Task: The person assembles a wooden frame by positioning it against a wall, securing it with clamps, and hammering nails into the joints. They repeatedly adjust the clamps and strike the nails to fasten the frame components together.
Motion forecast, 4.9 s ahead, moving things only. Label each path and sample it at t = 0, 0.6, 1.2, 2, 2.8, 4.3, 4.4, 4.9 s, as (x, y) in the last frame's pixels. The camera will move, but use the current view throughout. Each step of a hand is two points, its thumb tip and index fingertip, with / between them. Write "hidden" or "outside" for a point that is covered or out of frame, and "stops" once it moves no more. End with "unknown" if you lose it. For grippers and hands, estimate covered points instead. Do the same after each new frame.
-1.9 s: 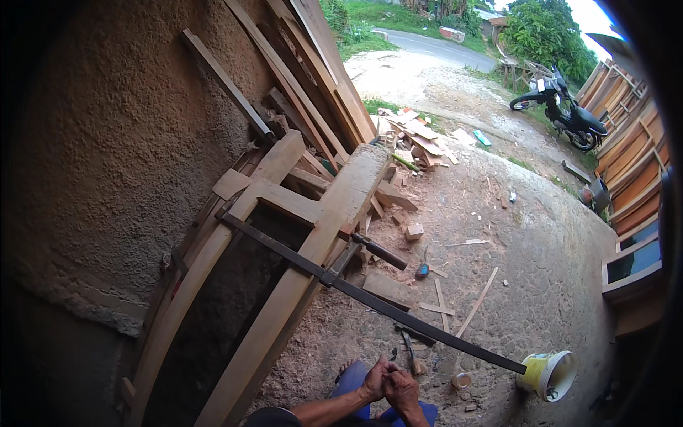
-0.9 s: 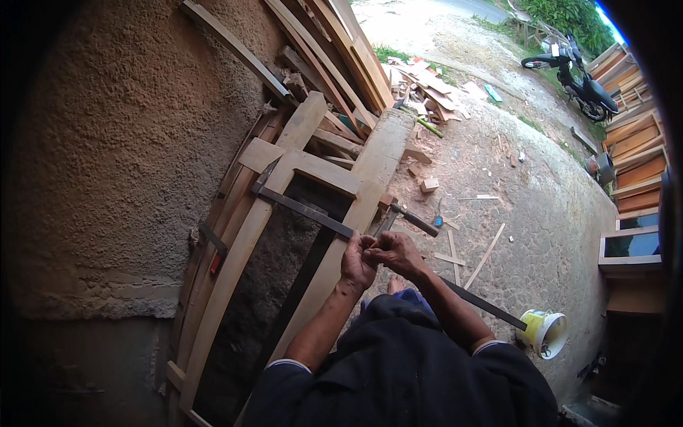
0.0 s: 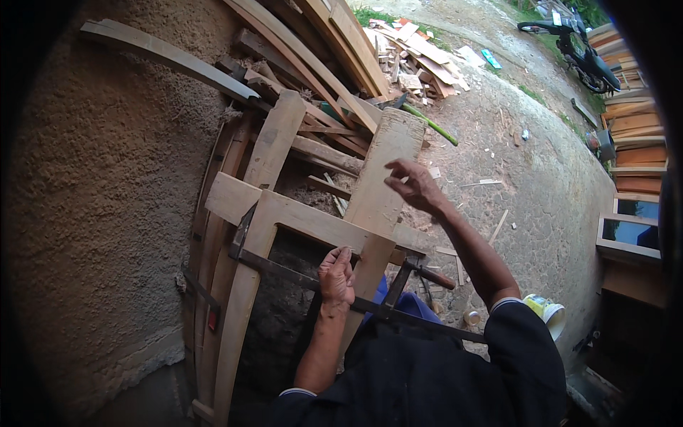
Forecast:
hammer with green handle: (424, 118) (424, 118) (452, 164) (401, 242) (384, 240) (385, 247) (380, 234) (387, 244)
handful of small nails: (347, 253) (322, 252) hidden hidden hidden hidden hidden hidden
left hand: (344, 249)/(346, 250) (320, 253)/(327, 252) (361, 239)/(358, 237) (361, 236)/(357, 231) (365, 235)/(361, 232) (341, 198)/(340, 200) (339, 192)/(337, 195) (337, 191)/(336, 194)
right hand: (393, 185)/(393, 169) (434, 125)/(437, 127) (458, 189)/(443, 192) (416, 267)/(413, 247) (417, 268)/(395, 241) (419, 269)/(395, 242) (417, 264)/(394, 236) (416, 262)/(394, 236)

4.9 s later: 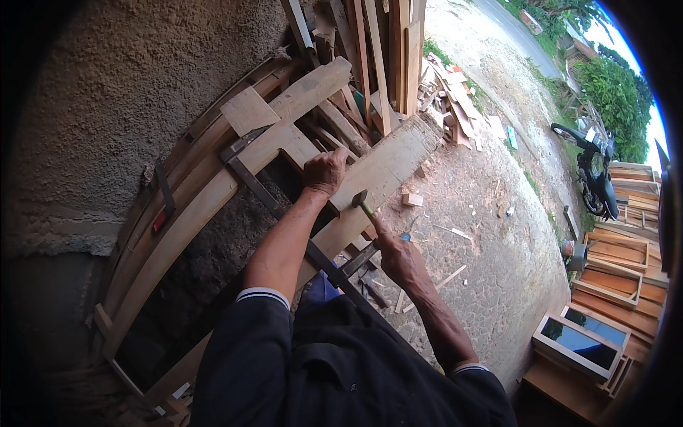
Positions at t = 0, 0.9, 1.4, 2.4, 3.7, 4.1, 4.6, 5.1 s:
hammer with green handle: (369, 213) (370, 215) (379, 202) (367, 199) (400, 218) (399, 222) (363, 218) (363, 214)
left hand: (343, 155)/(341, 156) (341, 156)/(340, 158) (351, 148)/(347, 157) (325, 212)/(349, 224) (337, 207)/(336, 207) (339, 210)/(336, 208) (340, 209)/(339, 207) (338, 205)/(337, 202)
right hand: (388, 241)/(381, 207) (388, 248)/(382, 216) (388, 241)/(381, 213) (353, 223)/(351, 228) (386, 240)/(384, 229) (386, 251)/(388, 234) (380, 256)/(373, 223) (382, 253)/(373, 221)

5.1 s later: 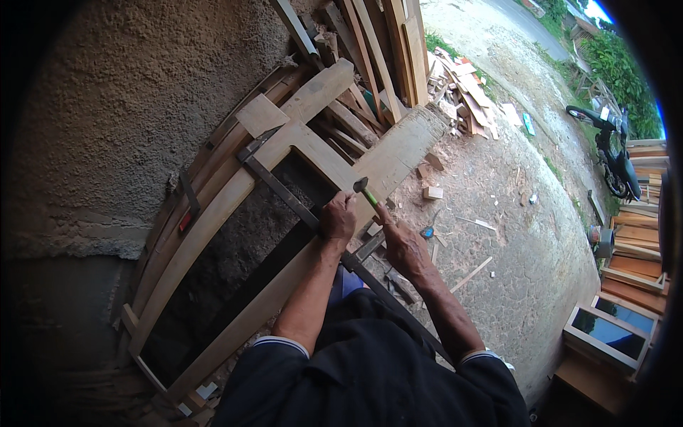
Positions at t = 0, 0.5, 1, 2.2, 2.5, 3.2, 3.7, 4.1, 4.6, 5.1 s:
hammer with green handle: (372, 200) (368, 206) (372, 204) (372, 204) (373, 206) (394, 180) (385, 182) (382, 171) (369, 172) (380, 183)
left hand: (350, 195)/(350, 192) (357, 147)/(354, 145) (355, 146)/(353, 146) (354, 147)/(351, 148) (354, 146)/(352, 146) (368, 193)/(377, 190) (362, 202)/(370, 200) (344, 200)/(344, 197) (364, 200)/(361, 200) (364, 200)/(362, 200)
right hand: (395, 237)/(382, 205) (394, 239)/(379, 205) (389, 238)/(380, 204) (393, 240)/(382, 208) (393, 241)/(378, 209) (385, 211)/(384, 202) (374, 214)/(374, 210) (378, 201)/(380, 198) (372, 203)/(374, 198) (387, 216)/(388, 186)

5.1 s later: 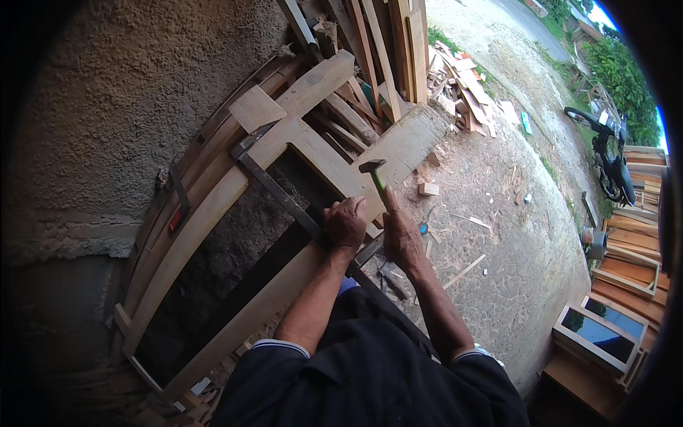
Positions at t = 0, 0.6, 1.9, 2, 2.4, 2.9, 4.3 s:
hammer with green handle: (381, 186) (381, 207) (394, 212) (386, 212) (382, 208) (392, 217) (359, 152)
left hand: (362, 202)/(360, 200) (361, 202)/(359, 200) (358, 146)/(353, 149) (357, 146)/(353, 148) (358, 145)/(352, 147) (359, 145)/(352, 149) (317, 170)/(345, 182)
right hand: (387, 219)/(390, 189) (397, 243)/(390, 211) (399, 244)/(396, 212) (397, 246)/(393, 214) (398, 246)/(391, 214) (400, 243)/(394, 211) (345, 184)/(348, 187)

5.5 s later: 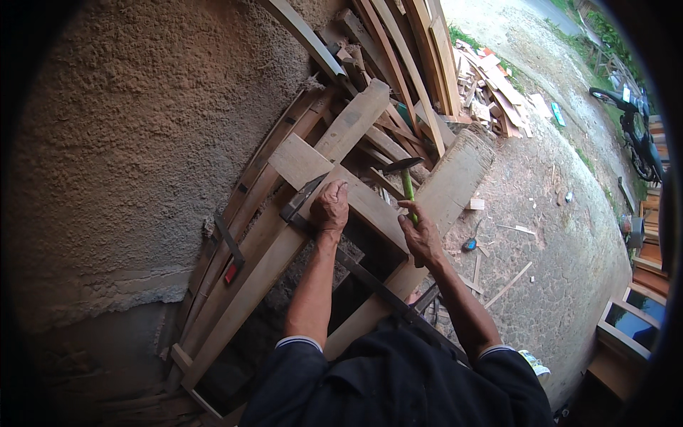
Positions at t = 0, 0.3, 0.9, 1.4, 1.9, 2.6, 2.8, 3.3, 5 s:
hammer with green handle: (409, 190) (407, 189) (367, 187) (366, 189) (364, 182) (363, 180) (364, 187) (368, 186) (387, 185)
left hand: (343, 185)/(342, 184) (343, 185)/(343, 183) (347, 185)/(346, 184) (348, 185)/(346, 185) (328, 183)/(326, 182) (329, 183)/(326, 182) (329, 182)/(325, 182) (331, 179)/(326, 181) (340, 198)/(340, 196)
right hand: (401, 219)/(401, 208) (401, 224)/(399, 207) (387, 219)/(378, 191) (391, 222)/(377, 191) (390, 220)/(374, 188) (388, 215)/(372, 182) (390, 219)/(373, 189) (395, 218)/(378, 189) (382, 214)/(380, 191)

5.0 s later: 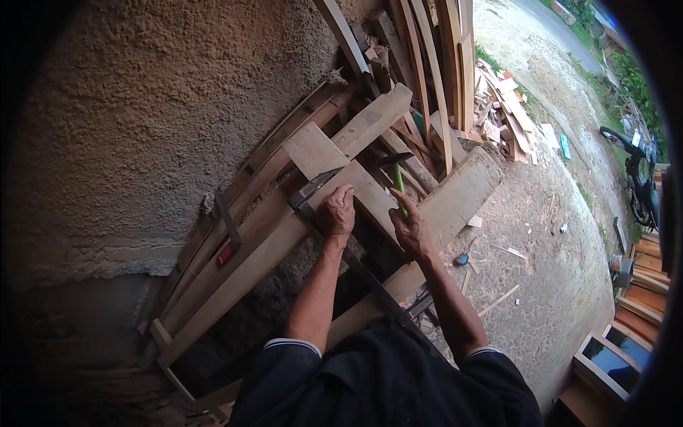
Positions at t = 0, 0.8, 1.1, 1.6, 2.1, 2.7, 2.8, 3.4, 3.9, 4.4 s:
hammer with green handle: (399, 184) (370, 191) (371, 188) (377, 188) (369, 187) (369, 186) (370, 188) (391, 179) (386, 179) (386, 171)
left hand: (350, 190)/(349, 188) (352, 185)/(352, 187) (351, 185)/(351, 186) (336, 180)/(332, 182) (336, 180)/(332, 181) (337, 181)/(332, 182) (337, 182)/(333, 183) (360, 180)/(359, 187) (364, 184)/(386, 202) (341, 191)/(370, 198)
right hand: (390, 211)/(391, 188) (393, 229)/(381, 195) (395, 225)/(381, 193) (393, 221)/(381, 190) (394, 220)/(379, 191) (394, 220)/(379, 191) (396, 219)/(380, 191) (392, 215)/(383, 191) (384, 214)/(384, 210) (372, 200)/(372, 200)

